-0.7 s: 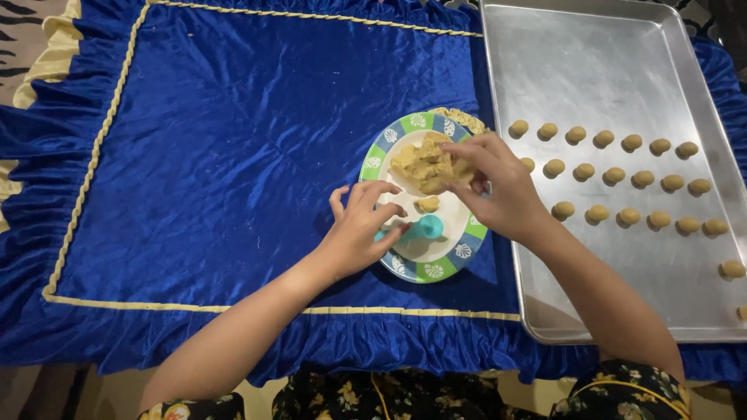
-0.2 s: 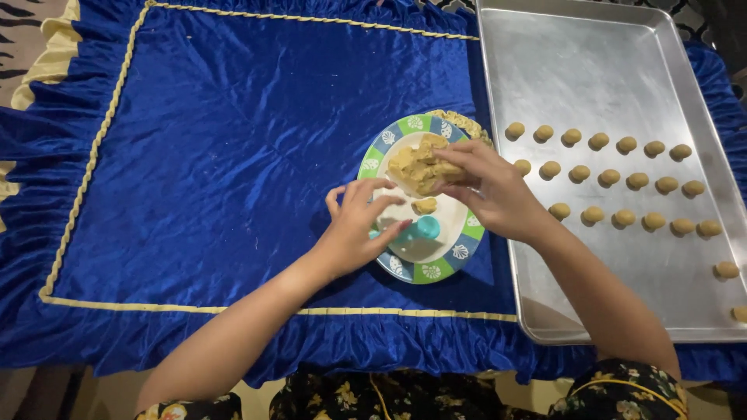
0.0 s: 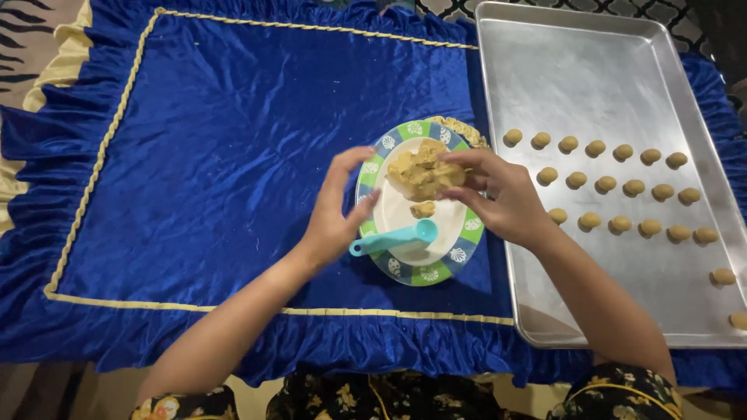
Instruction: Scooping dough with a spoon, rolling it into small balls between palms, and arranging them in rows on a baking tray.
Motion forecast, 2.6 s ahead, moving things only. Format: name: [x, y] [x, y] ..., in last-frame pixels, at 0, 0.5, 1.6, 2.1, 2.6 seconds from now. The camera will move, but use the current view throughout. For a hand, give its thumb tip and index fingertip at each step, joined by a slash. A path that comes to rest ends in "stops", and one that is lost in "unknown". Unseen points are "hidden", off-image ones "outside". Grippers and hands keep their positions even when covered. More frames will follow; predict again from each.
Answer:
small piece of yellow dough: [449, 175] [421, 154] hidden hidden hidden
left hand: [384, 195]/[378, 157] [410, 67]/[466, 57] [470, 186]/[493, 149] [427, 135]/[464, 109] [475, 175]/[483, 120]
right hand: [448, 188]/[441, 147] [412, 144]/[405, 128] [440, 223]/[416, 136] [437, 226]/[411, 135] [421, 291]/[377, 198]

